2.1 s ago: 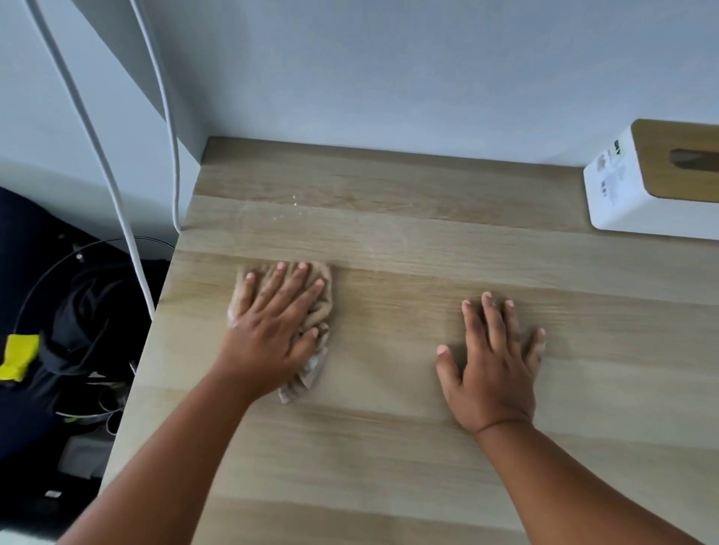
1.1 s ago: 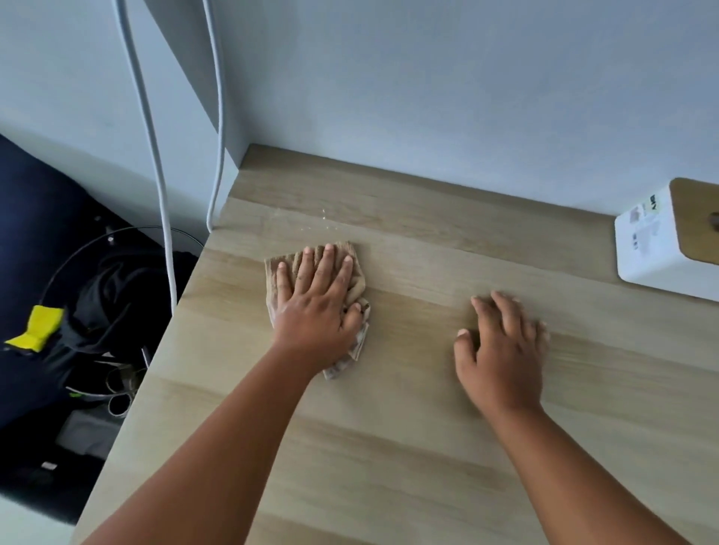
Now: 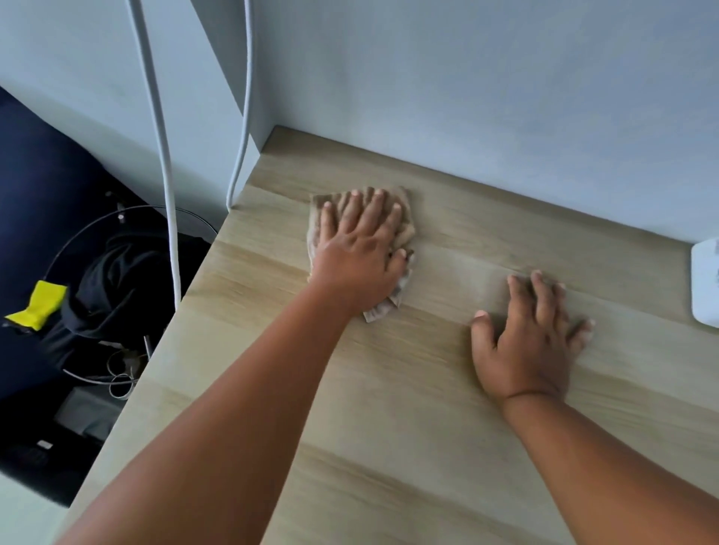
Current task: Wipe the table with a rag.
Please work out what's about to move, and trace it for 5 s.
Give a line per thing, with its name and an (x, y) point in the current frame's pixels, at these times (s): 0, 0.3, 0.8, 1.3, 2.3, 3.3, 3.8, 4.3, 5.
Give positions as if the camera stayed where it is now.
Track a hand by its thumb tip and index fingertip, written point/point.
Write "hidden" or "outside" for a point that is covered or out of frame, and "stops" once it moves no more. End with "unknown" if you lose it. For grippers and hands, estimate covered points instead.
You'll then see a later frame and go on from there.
beige rag: (362, 245) (316, 282) (345, 215) (302, 216) (447, 287) (448, 231) (590, 302) (458, 322) (526, 302)
left hand: (403, 250)/(394, 205) (342, 298)/(348, 252) (388, 217)/(368, 174) (347, 220)/(317, 181) (488, 296)/(464, 245) (340, 287)/(327, 240) stops
right hand: (484, 318)/(514, 283) (482, 317)/(514, 284) (484, 317)/(516, 283) (483, 314)/(515, 281) (517, 315)/(524, 280) (407, 211)/(429, 188) (546, 276)/(578, 262) (421, 323)/(429, 281) (486, 286)/(501, 252)

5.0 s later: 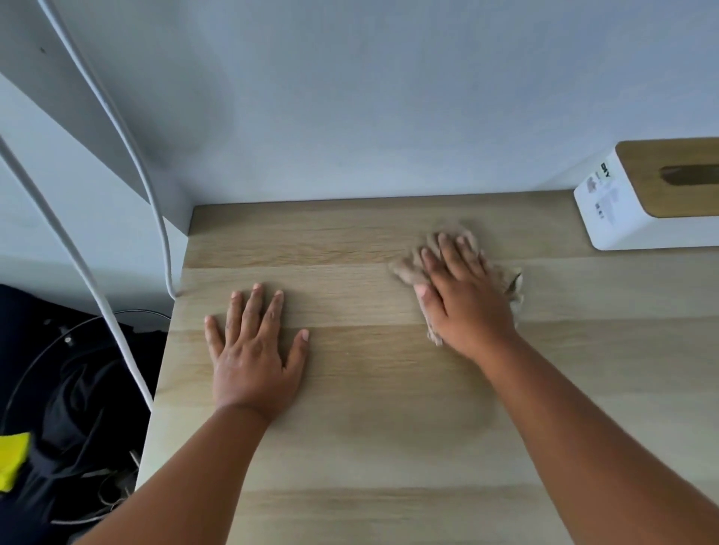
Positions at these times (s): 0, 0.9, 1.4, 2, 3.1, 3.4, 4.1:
beige rag: (461, 285) (426, 283) (513, 290) (541, 374) (481, 349) (381, 450) (615, 399)
right hand: (424, 283)/(427, 250) (395, 280)/(398, 252) (483, 275)/(502, 256) (506, 379)/(510, 337) (446, 333)/(462, 301) (348, 470)/(339, 417) (576, 377)/(597, 343)

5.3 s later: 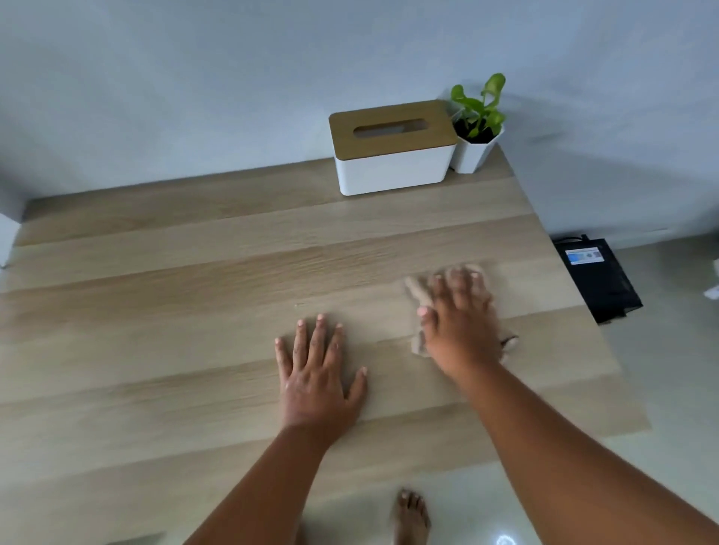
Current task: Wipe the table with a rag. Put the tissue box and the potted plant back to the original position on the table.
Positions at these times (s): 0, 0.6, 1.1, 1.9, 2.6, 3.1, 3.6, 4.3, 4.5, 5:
beige rag: (458, 315) (541, 319) (492, 385) (474, 399) (570, 364) (500, 367) (560, 385) (564, 380) stops
left hand: (361, 371)/(339, 330) (362, 368)/(338, 326) (361, 369)/(336, 327) (362, 368)/(337, 326) (361, 368)/(336, 326) (361, 367)/(335, 326) (360, 368)/(335, 327) (352, 374)/(335, 333) (352, 364)/(332, 332) (325, 239)/(319, 235)
right hand: (426, 312)/(438, 283) (518, 298)/(534, 273) (476, 392)/(470, 347) (458, 413)/(456, 362) (550, 351)/(561, 319) (479, 372)/(490, 327) (539, 384)/(546, 343) (437, 387)/(451, 343) (424, 376)/(440, 327) (421, 275)/(450, 239)

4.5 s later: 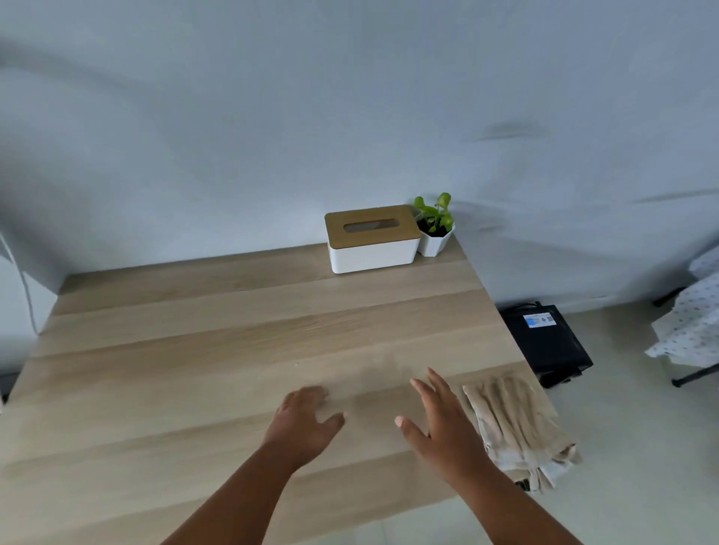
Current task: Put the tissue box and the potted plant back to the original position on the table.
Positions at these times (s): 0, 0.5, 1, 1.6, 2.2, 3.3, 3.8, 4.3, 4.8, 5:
white tissue box with wooden lid: (373, 238) (373, 238) (373, 238) (373, 233) (366, 233) (249, 258) (238, 253) stops
left hand: (344, 410)/(327, 385) (325, 310)/(319, 306) (341, 256)/(324, 251) (353, 246)/(334, 230) (344, 246)/(326, 229) (223, 277)/(195, 259) (209, 270)/(185, 252) (207, 265)/(186, 248) (204, 279)/(170, 271) (214, 298)/(186, 295)
right hand: (401, 417)/(413, 378) (396, 336)/(417, 309) (407, 261)/(427, 248) (403, 235)/(420, 226) (396, 240)/(416, 232) (274, 264)/(301, 251) (260, 260)/(288, 249) (259, 256)/(285, 246) (274, 267)/(300, 253) (294, 288)/(314, 273)

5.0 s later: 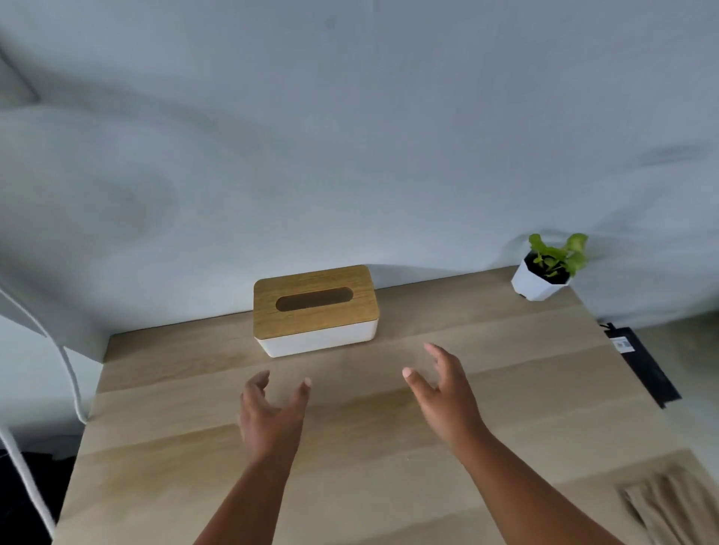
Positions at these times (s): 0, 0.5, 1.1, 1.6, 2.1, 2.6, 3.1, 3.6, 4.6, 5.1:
beige rag: (674, 508) (674, 508) outside (682, 520) (567, 426) (538, 488) (513, 384) (447, 318) (502, 324) (469, 331)
left hand: (306, 381)/(268, 373) (397, 407)/(364, 381) (447, 447)/(402, 408) (421, 434)/(379, 394) stops
right hand: (408, 369)/(424, 343) (547, 456)/(560, 428) (685, 539)/(670, 493) (625, 498)/(620, 454) (530, 421)/(531, 384) (501, 510)/(489, 454) (481, 377)/(481, 349) (423, 312)/(429, 293) (482, 320)/(485, 296) (445, 333)/(440, 311)

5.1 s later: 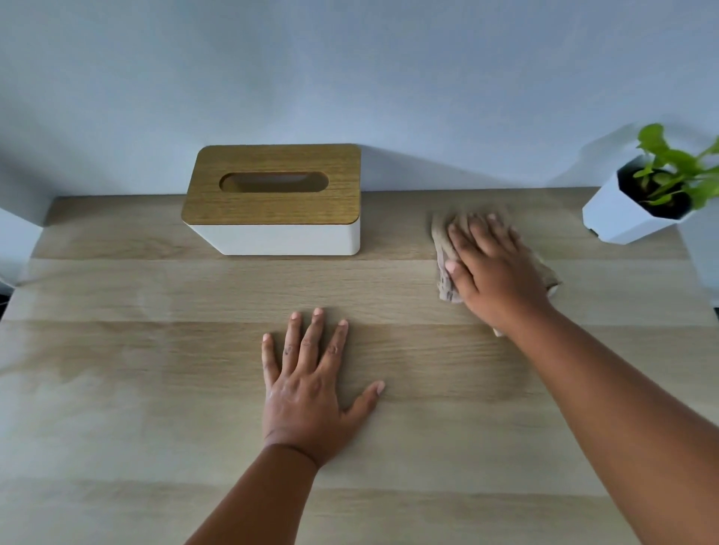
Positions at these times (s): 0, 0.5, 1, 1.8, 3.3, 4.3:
beige rag: (490, 265) (505, 246) (545, 279) (529, 326) (551, 508) outside
left hand: (378, 380)/(340, 322) (378, 381)/(340, 323) (378, 381)/(340, 323) (377, 380)/(339, 322) (379, 383)/(340, 325) outside/(375, 462)
right hand: (456, 263)/(459, 232) (468, 238)/(484, 212) (507, 270)/(522, 236) (487, 323)/(505, 282) (489, 489)/(497, 428) outside

